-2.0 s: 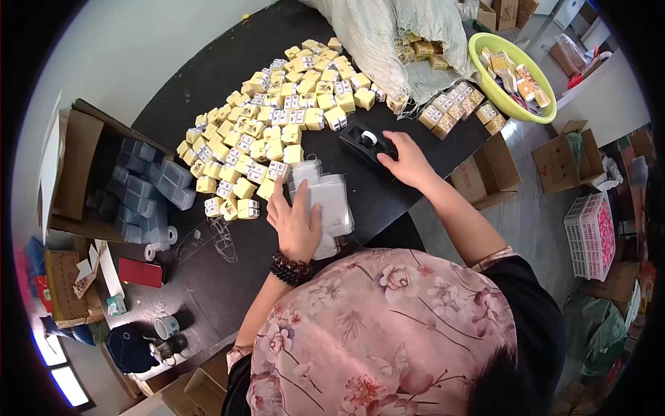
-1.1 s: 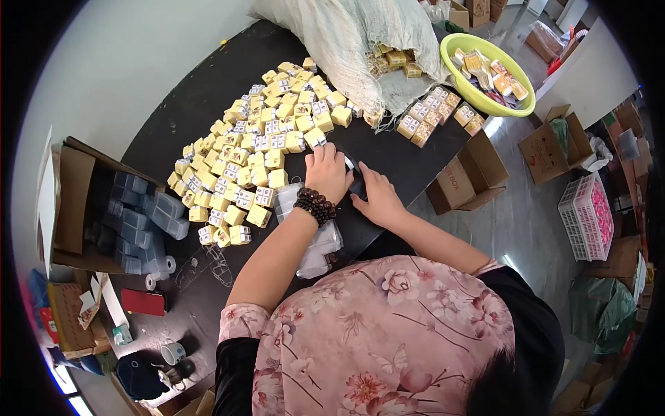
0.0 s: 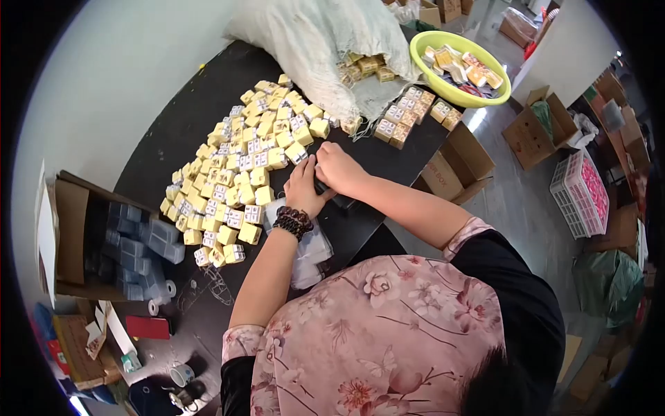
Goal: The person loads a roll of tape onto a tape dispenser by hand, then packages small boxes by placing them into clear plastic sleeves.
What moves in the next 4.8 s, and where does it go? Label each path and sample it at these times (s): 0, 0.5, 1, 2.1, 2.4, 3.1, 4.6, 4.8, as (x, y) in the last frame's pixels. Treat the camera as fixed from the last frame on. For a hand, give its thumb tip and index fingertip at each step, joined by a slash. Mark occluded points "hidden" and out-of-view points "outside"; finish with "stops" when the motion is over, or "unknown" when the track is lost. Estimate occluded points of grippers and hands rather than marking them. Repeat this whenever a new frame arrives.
clear tape roll: (169, 289) (169, 289) (169, 289) (264, 245) (275, 246) (277, 257) stops
empty white tape core: (317, 184) (307, 194) hidden hidden hidden hidden (291, 266) (291, 267)
black dispenser spindle: hidden hidden (274, 264) (246, 255) (266, 254) (268, 266) (260, 260) (259, 260)
left hand: (333, 193)/(311, 157) (311, 206)/(298, 187) (233, 272)/(212, 257) (233, 271)/(234, 245) (261, 269)/(248, 245) (271, 276)/(250, 251) (265, 283)/(234, 240) (266, 286)/(233, 239)
right hand: (318, 170)/(322, 161) (310, 185)/(315, 189) (271, 257)/(270, 262) (256, 264)/(247, 249) (270, 262)/(266, 250) (273, 274)/(268, 260) (278, 283)/(247, 251) (279, 284)/(246, 253)

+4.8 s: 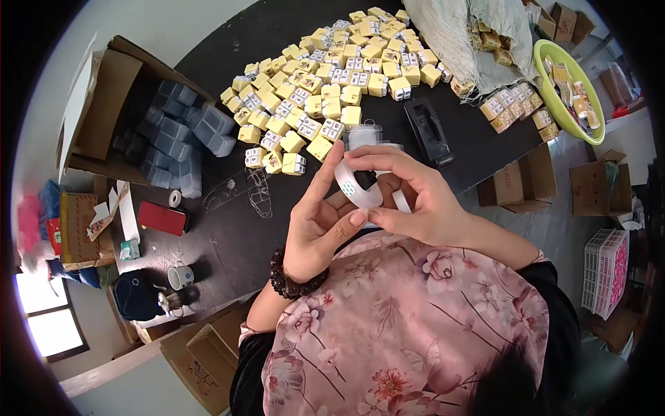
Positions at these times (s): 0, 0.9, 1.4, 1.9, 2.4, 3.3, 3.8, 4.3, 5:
clear tape roll: (357, 185) (345, 198) (349, 195) (361, 193) (352, 182) (349, 188) stops
empty white tape core: (402, 202) (398, 213) (402, 209) (413, 201) (406, 218) (401, 223) hidden hidden (402, 221)
black dispenser spindle: (365, 180) (371, 201) (376, 198) (370, 201) (378, 176) (381, 182) stops
left hand: (362, 214)/(337, 143) (357, 226)/(348, 156) (350, 217)/(358, 173) (353, 208)/(356, 184) (365, 208)/(353, 147) unknown
right hand: (375, 217)/(352, 165) (373, 217)/(365, 190) (375, 210)/(372, 184) (380, 221)/(376, 181) (377, 202)/(379, 190) (372, 206)/(381, 199) (371, 208)/(380, 203) (373, 211)/(374, 201) (374, 208)/(384, 200)

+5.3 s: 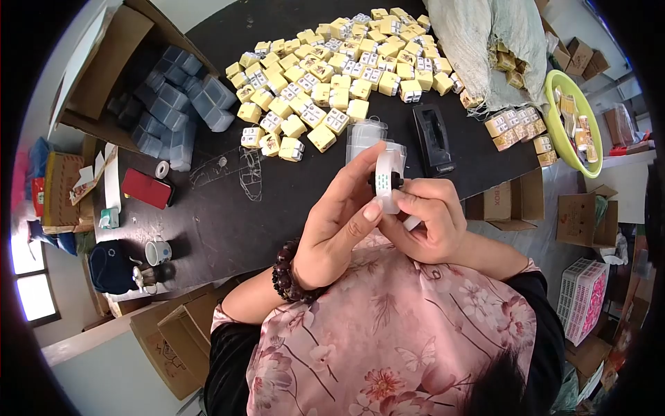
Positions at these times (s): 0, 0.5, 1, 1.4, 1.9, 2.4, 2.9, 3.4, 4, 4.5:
clear tape roll: (386, 181) (383, 183) (384, 184) (388, 183) (389, 187) (388, 184) (393, 182) (398, 183) (403, 183) (428, 167)
empty white tape core: (412, 222) (411, 223) (410, 224) (416, 222) (415, 229) (423, 219) hidden hidden hidden (444, 193)
left hand: (377, 205)/(375, 145) (377, 202)/(379, 146) (380, 205)/(380, 149) (385, 207)/(383, 148) (386, 208)/(384, 152) (378, 202)/(364, 144) (350, 201)/(366, 192) (334, 185)/(339, 177) (356, 186)/(365, 176) (420, 162)/(417, 158)
right hand: (381, 204)/(398, 196) (380, 204)/(395, 199) (379, 206)/(394, 200) (383, 208)/(401, 199) (384, 210)/(401, 205) (395, 204)/(408, 193) (395, 212)/(395, 194) (401, 212)/(403, 196) (408, 206)/(408, 198) (428, 183)/(437, 171)

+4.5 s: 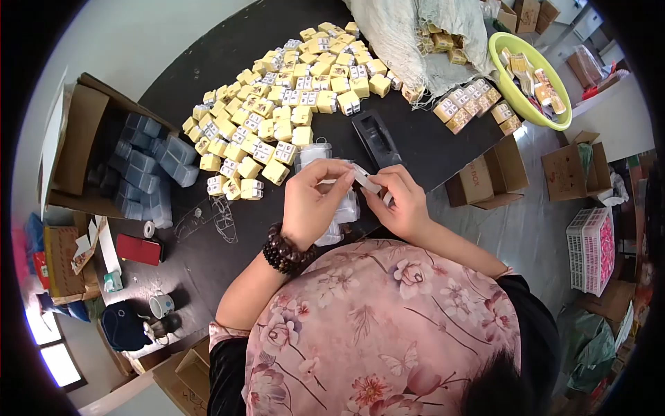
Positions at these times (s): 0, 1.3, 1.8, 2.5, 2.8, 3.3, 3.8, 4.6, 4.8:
clear tape roll: (363, 178) (380, 127) (376, 135) (363, 154) (362, 161) (366, 162) (367, 171) (376, 127) (372, 127)
empty white tape core: (388, 198) (406, 143) (406, 156) (407, 163) (408, 170) (414, 175) (407, 184) hidden hidden
black dispenser spindle: hidden (380, 128) (372, 140) (362, 157) (361, 167) (368, 170) (367, 176) (373, 129) hidden
left hand: (350, 176)/(349, 173) (366, 138)/(355, 124) (364, 152)/(364, 141) (362, 167)/(354, 130) (361, 175)/(356, 139) (363, 180)/(358, 144) (362, 181)/(355, 155) (367, 162)/(364, 139) (366, 161)/(364, 138)
right hand: (370, 192)/(373, 179) (386, 133)/(391, 129) (381, 146)/(387, 138) (379, 157)/(380, 149) (379, 167)/(381, 159) (380, 172)/(380, 157) (368, 191)/(381, 164) (378, 134)/(384, 128) (373, 138)/(379, 130)

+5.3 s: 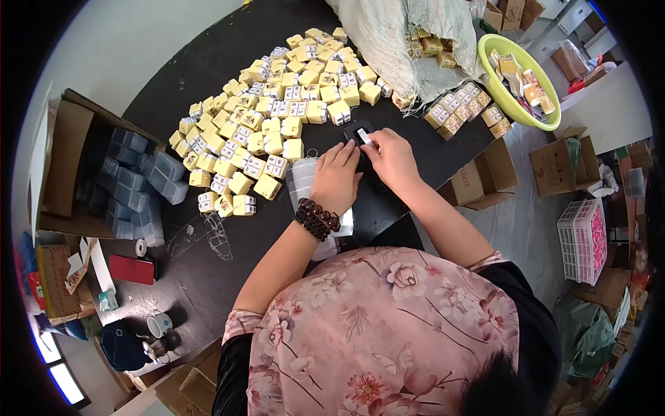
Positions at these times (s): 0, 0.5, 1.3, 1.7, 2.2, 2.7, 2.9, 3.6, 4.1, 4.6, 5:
empty white tape core: hidden hidden hidden hidden hidden hidden hidden hidden (419, 201) (407, 201) (403, 200)
left hand: (357, 174)/(357, 150) (357, 175)/(357, 149) (356, 179)/(357, 150) (356, 178)/(357, 149) (369, 183)/(373, 148) (369, 171)/(366, 137) (369, 175)/(363, 135) (367, 179)/(365, 135) (419, 214)/(420, 190) (397, 202)/(395, 193) (392, 201)/(390, 196)
right hand: (367, 147)/(371, 138) (370, 154)/(377, 147) (377, 161)/(381, 151) (371, 134)/(367, 123) (382, 149)/(381, 142) (379, 151)/(377, 139) (379, 147)/(377, 142) (400, 193)/(401, 188) (429, 177)/(426, 180) (423, 202)/(422, 196) (415, 220)/(415, 196)

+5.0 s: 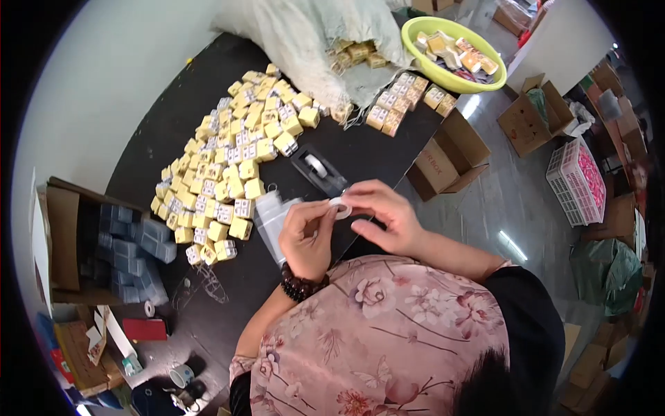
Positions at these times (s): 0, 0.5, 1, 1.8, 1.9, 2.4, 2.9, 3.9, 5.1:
empty white tape core: (340, 208) (476, 3) hidden hidden hidden hidden hidden hidden hidden
clear plastic sleeve: hidden (266, 224) (251, 238) (284, 259) (288, 258) (315, 268) (271, 270) (259, 245) (232, 254)
white woven sack: (317, 44) (317, 44) (317, 44) (317, 44) (317, 44) (317, 44) (307, 35) (301, 57) (301, 57)
small yellow-orange box: hidden hidden hidden hidden hidden hidden hidden (344, 136) (264, 252)
left hand: (332, 212)/(327, 207) (285, 227)/(259, 209) (255, 236)/(247, 233) (284, 274)/(276, 271) (285, 281)/(277, 281) (298, 304)/(303, 298) (264, 296)/(256, 271) (254, 269)/(250, 244) (271, 265)/(232, 235)
right hand: (357, 223)/(348, 201) (474, 15)/(490, 8) (396, 87)/(398, 91) (294, 266)/(281, 265) (299, 271)/(288, 264) (309, 119)/(306, 107) (293, 81)/(300, 58) (335, 138)/(333, 119) (274, 274)/(255, 250)

